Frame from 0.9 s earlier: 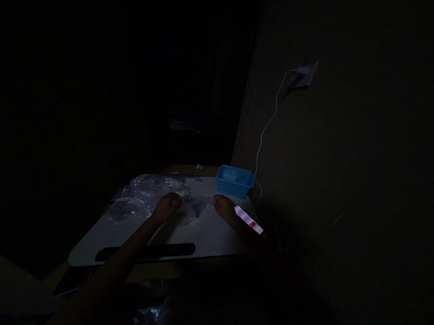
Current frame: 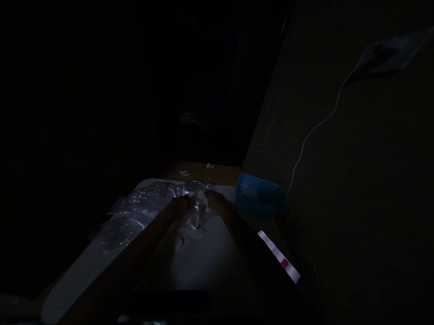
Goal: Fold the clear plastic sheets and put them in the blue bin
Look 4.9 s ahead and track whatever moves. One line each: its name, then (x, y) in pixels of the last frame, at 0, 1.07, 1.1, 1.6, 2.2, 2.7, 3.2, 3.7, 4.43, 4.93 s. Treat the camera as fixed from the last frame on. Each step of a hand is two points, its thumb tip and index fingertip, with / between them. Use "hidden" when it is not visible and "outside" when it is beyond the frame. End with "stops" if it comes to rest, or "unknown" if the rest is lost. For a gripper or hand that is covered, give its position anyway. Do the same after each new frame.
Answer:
clear plastic sheet: (197, 204) (221, 241) (222, 239) (233, 262) (245, 268) (235, 265) (232, 266) (233, 264) (233, 258) (226, 246)
left hand: (190, 207)/(193, 206) (225, 214)/(214, 220) (228, 217)/(216, 223) (213, 263)/(205, 277) (226, 288)/(227, 277) (238, 294)/(232, 268) (233, 271)/(229, 254) (235, 264)/(232, 244) (234, 245)/(233, 232) (212, 241)/(213, 230)

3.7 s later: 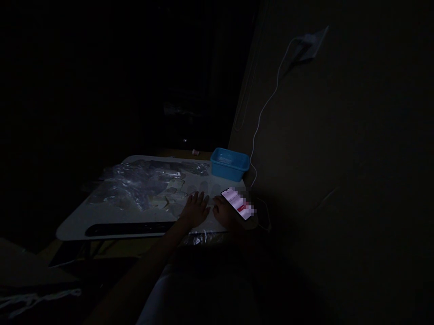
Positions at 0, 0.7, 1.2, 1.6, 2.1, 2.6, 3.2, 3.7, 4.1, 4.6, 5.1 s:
clear plastic sheet: (207, 209) (208, 205) (203, 199) (201, 198) (208, 199) stops
left hand: (209, 209)/(208, 198) (207, 195)/(208, 189) (191, 196)/(193, 190) unknown
right hand: (216, 208)/(209, 200) (218, 202)/(212, 196) (221, 204)/(213, 197) (221, 205)/(215, 191) (220, 204)/(218, 191) (220, 206)/(216, 193) (221, 205)/(216, 193) (222, 204)/(217, 197) (225, 202)/(220, 198) stops

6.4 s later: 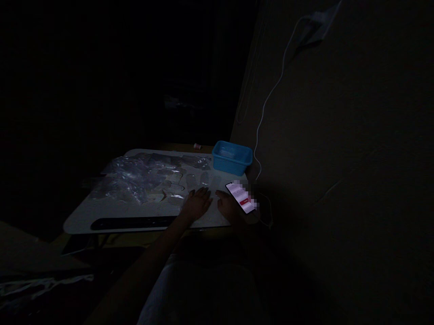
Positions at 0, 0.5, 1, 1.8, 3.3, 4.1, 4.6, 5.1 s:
clear plastic sheet: (211, 194) (210, 193) (201, 195) (199, 193) (200, 197) stops
left hand: (211, 200)/(211, 193) (208, 195)/(208, 192) (174, 195)/(172, 202) unknown
right hand: (220, 200)/(214, 192) (220, 200)/(214, 193) (220, 199)/(215, 190) (220, 198)/(215, 190) (220, 199)/(216, 191) (212, 203)/(207, 195) (207, 206)/(204, 196) (207, 205)/(205, 195)

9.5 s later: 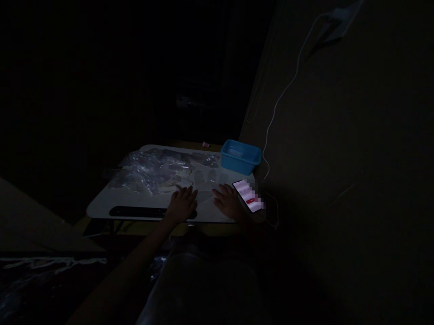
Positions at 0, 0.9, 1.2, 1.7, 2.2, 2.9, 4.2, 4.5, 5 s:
clear plastic sheet: (205, 193) (207, 194) (207, 194) (216, 188) stops
left hand: (195, 201)/(197, 191) (195, 201)/(197, 191) (193, 196)/(197, 188) (215, 196)/(218, 189) stops
right hand: (214, 200)/(212, 191) (218, 199)/(216, 195) (218, 199)/(216, 194) (217, 199)/(215, 194) (223, 197)/(220, 193) stops

